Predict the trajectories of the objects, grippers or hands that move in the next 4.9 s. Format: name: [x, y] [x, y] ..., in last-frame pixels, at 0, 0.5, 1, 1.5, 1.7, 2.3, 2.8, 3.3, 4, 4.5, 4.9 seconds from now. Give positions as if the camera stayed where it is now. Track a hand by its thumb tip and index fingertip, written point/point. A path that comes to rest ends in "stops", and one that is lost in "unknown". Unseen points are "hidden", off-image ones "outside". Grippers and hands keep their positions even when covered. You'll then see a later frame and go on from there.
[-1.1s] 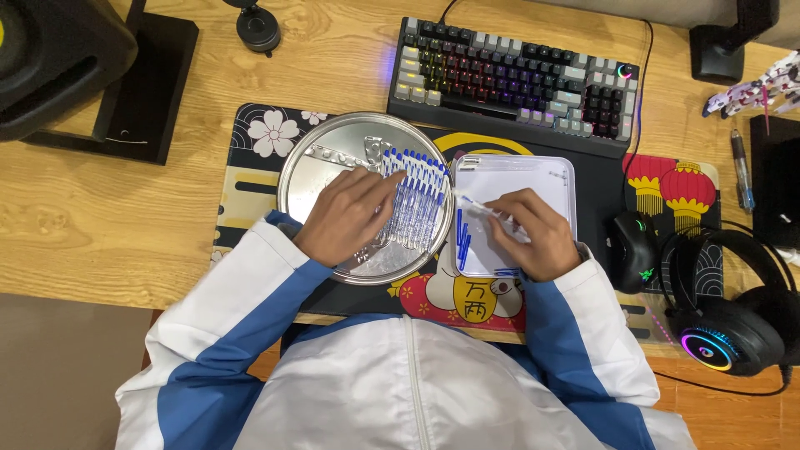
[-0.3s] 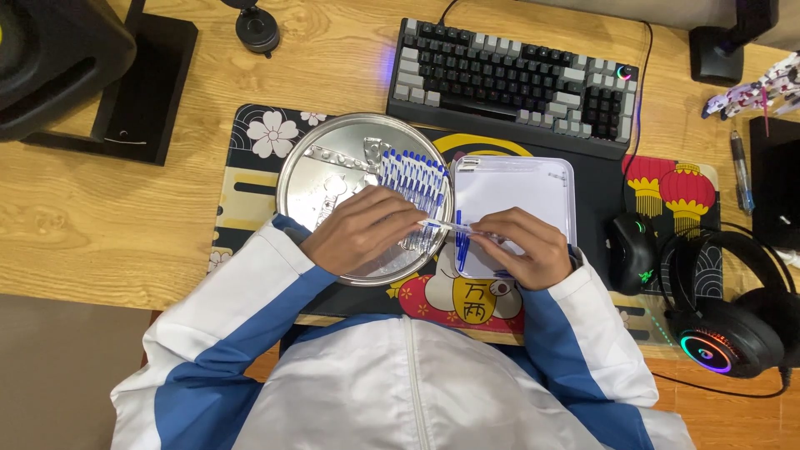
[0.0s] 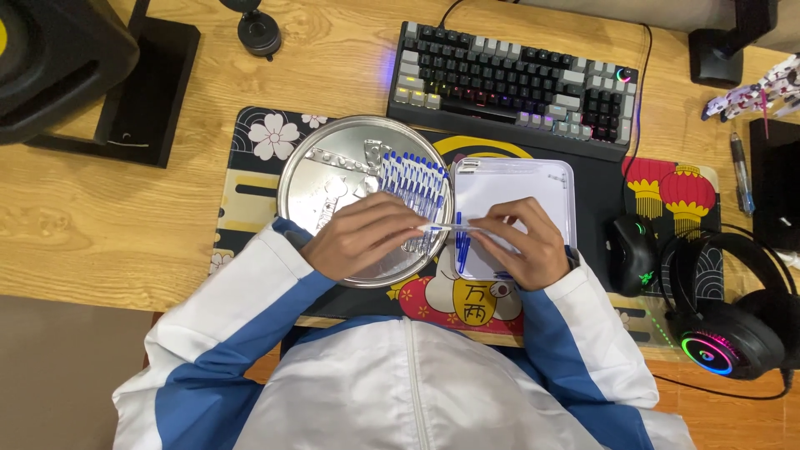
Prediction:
clear pen barrel with white grip: [450, 226] [492, 267] [478, 245] [474, 233] [472, 231] [473, 228] [470, 230] [470, 227] [466, 230] stops
small metal pen spring: hidden [539, 194] [539, 194] [539, 194] [548, 199] [544, 215] [551, 210] [553, 217] hidden hidden hidden
left hand: [420, 239]/[429, 225] [438, 263]/[453, 247] [424, 244]/[439, 233] [425, 233]/[436, 222] [425, 232]/[436, 221] [423, 230]/[436, 220] [421, 230]/[436, 219] [424, 230]/[436, 216] [420, 230]/[433, 217] stops
right hand: [477, 228]/[475, 223] [455, 261]/[451, 252] [512, 216]/[510, 212] [545, 211]/[546, 193] [542, 209]/[543, 202] [521, 225]/[517, 219] [527, 232]/[515, 227] [535, 237]/[524, 229] [516, 245]/[508, 233] [505, 258]/[493, 244] [513, 267]/[508, 250]

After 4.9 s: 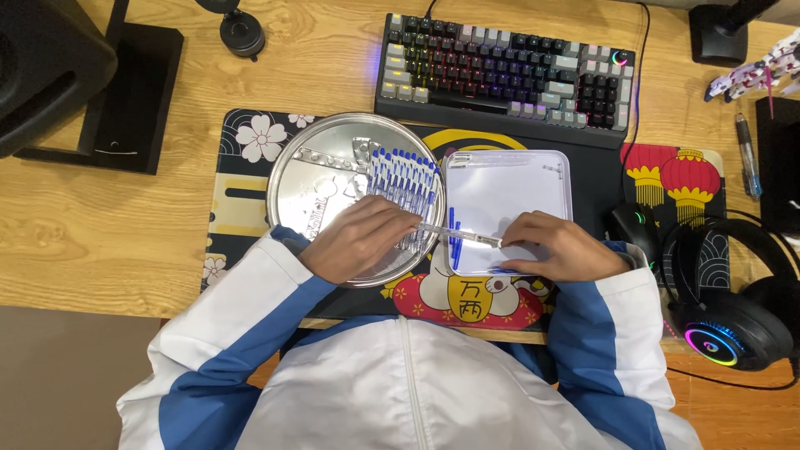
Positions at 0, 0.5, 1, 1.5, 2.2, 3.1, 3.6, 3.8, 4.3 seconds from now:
clear pen barrel with white grip: [455, 234] [454, 232] [454, 233] [457, 230] [456, 231] [450, 233] [449, 240] [448, 244] [429, 229]
blue ink refill: hidden [525, 263] [525, 260] [527, 246] [561, 244] [556, 257] [548, 268] [542, 275] [475, 219]
right hand: [507, 262]/[501, 245] [504, 272]/[503, 263] [506, 266]/[506, 255] [528, 223]/[510, 215] [508, 231]/[503, 231] [498, 249]/[496, 247] [495, 258]/[486, 254] [491, 268]/[480, 259] [481, 263]/[480, 229]

